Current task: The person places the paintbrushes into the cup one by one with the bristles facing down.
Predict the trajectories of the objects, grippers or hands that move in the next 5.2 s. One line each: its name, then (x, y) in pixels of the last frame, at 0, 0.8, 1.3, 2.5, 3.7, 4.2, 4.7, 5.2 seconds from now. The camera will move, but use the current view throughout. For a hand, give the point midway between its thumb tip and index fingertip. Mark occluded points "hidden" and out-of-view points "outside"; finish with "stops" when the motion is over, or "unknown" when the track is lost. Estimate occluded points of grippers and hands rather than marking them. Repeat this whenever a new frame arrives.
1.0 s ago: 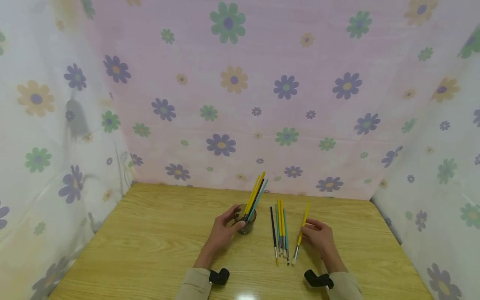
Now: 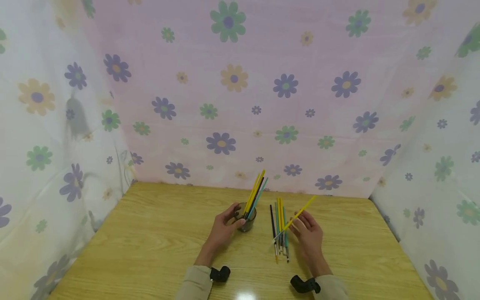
yellow paintbrush: (294, 219) (283, 198) (274, 194) (260, 198) stops
right hand: (291, 214) (279, 196) (270, 192) (261, 201) (289, 222) (283, 224) (285, 223) (287, 224)

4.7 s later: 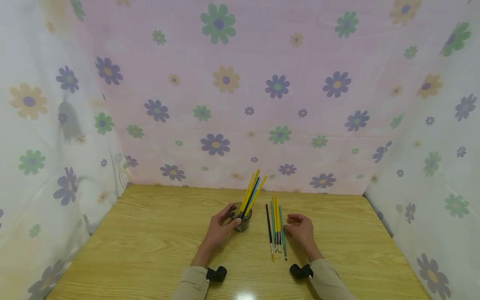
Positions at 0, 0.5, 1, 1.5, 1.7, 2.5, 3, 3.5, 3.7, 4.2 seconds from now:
teal paintbrush: (283, 232) (288, 230) (289, 229) (290, 228) (292, 227) (288, 219) (280, 203) (272, 194) (267, 194) (258, 196)
right hand: (280, 222) (282, 223) (283, 227) (285, 224) (285, 224) (282, 215) (276, 201) (266, 193) (261, 192) (254, 194)

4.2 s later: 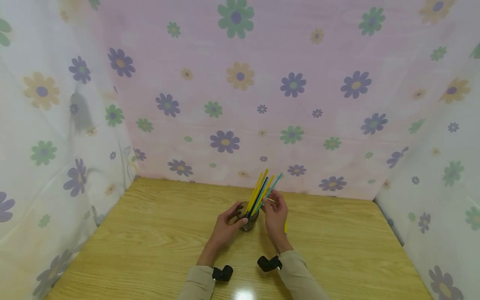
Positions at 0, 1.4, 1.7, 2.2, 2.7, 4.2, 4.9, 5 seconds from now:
yellow paintbrush: (285, 225) (285, 225) (285, 225) (286, 225) (289, 227) (284, 219) (273, 207) (275, 203)
right hand: (262, 194) (290, 223) (288, 222) (284, 220) (284, 222) (281, 214) (270, 203) (271, 200)

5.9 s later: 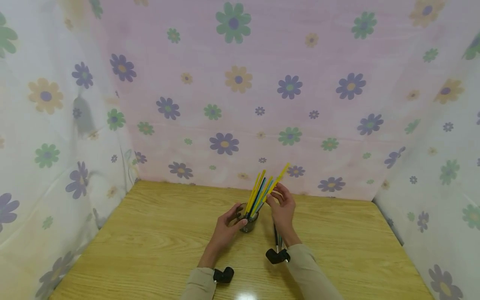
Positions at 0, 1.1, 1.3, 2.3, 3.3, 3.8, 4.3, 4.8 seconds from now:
yellow paintbrush: (271, 190) (260, 199) stops
right hand: (266, 190) (255, 196) (256, 198) (282, 214) (282, 220) (282, 223) (284, 221) (285, 218)

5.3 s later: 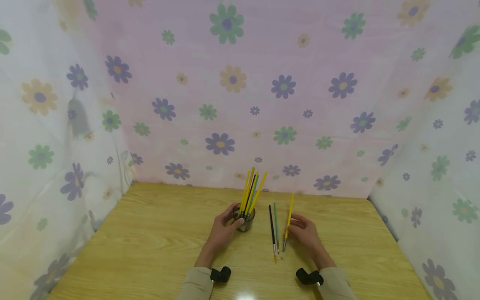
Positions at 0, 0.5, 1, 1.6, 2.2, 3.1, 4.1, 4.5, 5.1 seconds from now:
yellow paintbrush: (289, 223) (287, 209) (279, 194) (267, 191) (257, 193) (259, 197) stops
right hand: (284, 220) (282, 207) (273, 195) (261, 192) (253, 192) (266, 203) (288, 220) (285, 220) (274, 219)

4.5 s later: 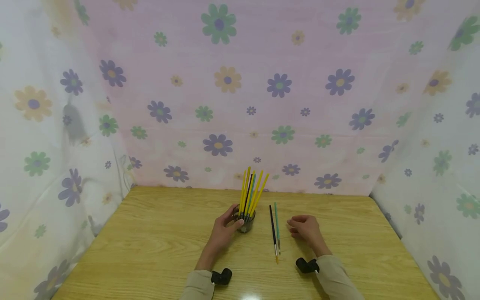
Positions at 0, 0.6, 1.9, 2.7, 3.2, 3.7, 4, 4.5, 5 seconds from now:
light green paintbrush: (277, 228) (277, 228) (282, 229) (285, 229) (286, 228) (289, 227) (285, 224) (279, 201) (271, 188)
right hand: (286, 220) (275, 220) (277, 222) (280, 223) (282, 223) (283, 218) (282, 211) (275, 196) (267, 187)

